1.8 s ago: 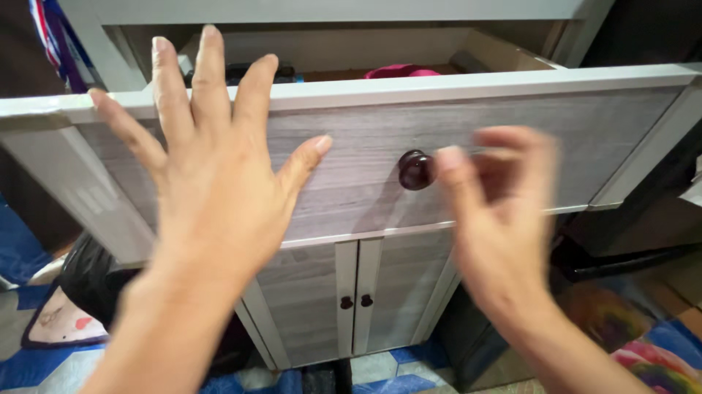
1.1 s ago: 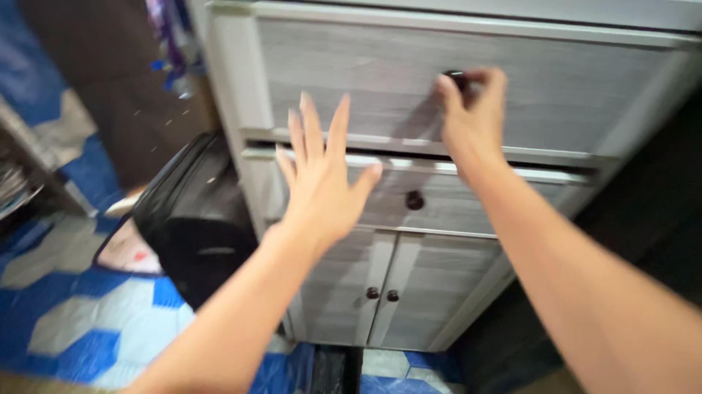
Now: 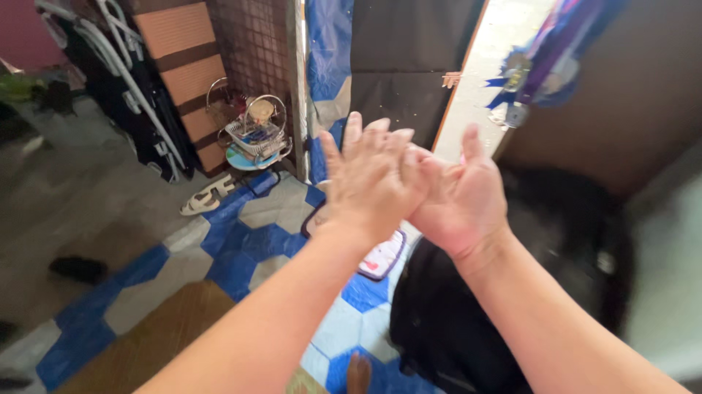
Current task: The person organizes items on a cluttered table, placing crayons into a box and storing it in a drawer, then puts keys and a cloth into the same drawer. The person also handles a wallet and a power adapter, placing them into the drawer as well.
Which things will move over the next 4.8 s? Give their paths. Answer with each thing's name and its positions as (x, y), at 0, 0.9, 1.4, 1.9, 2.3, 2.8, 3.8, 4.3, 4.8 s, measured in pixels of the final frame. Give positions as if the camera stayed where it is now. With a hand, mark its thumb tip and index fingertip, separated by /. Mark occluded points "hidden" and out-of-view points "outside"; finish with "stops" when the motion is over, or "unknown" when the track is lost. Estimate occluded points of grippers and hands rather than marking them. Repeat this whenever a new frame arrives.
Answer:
left hand: (420, 157)/(407, 128) (486, 78)/(485, 56) (594, 79)/(593, 62) (611, 64)/(605, 72) (688, 104)/(671, 126) outside unknown
right hand: (475, 117)/(380, 129) (501, 60)/(447, 56) (614, 66)/(549, 61) (642, 44)/(573, 45) outside/(665, 83) outside unknown

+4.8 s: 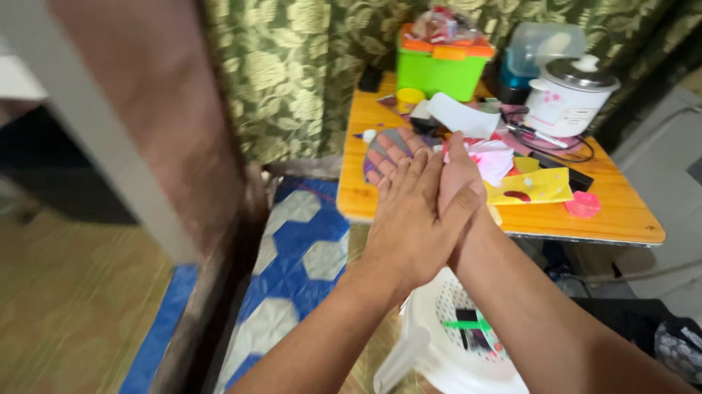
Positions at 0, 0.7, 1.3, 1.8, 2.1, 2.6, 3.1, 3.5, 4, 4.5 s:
clear plastic bag: hidden (476, 100) (476, 100) (476, 100) (487, 97) (485, 82) (443, 128) stops
left hand: (473, 194)/(431, 150) (418, 78)/(423, 92) (425, 97)/(423, 99) (447, 95)/(444, 80) (479, 104)/(500, 94) (474, 89)/(476, 86) (477, 114)/(482, 108) (533, 126)/(537, 119) (532, 133)/(532, 127) (533, 116)/(540, 111)
right hand: (460, 132)/(396, 129) (465, 85)/(428, 79) (472, 107)/(460, 107) (474, 120)/(469, 118) (475, 111)/(470, 111) (482, 101)/(476, 101) (465, 123)/(462, 130) (470, 133)/(469, 139) stops

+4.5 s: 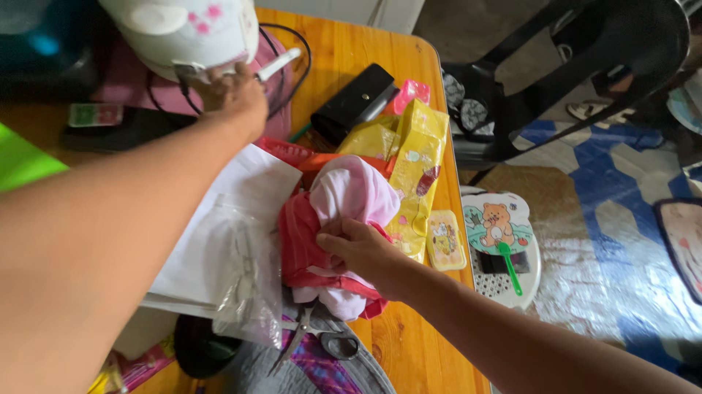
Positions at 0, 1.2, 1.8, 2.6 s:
white marker pen: (275, 66) (330, 197) (287, 188) (265, 219)
dark marker with silver end: hidden (344, 257) (308, 268) (338, 300)
blue pen: hidden (250, 78) (273, 228) (255, 228)
left hand: (252, 85)/(236, 65) (241, 113)/(230, 73) (285, 235)/(285, 244) (267, 237)/(251, 247)
right hand: (320, 233)/(319, 239) (316, 221)/(321, 225) (288, 225)/(298, 208) (328, 258)/(316, 248)

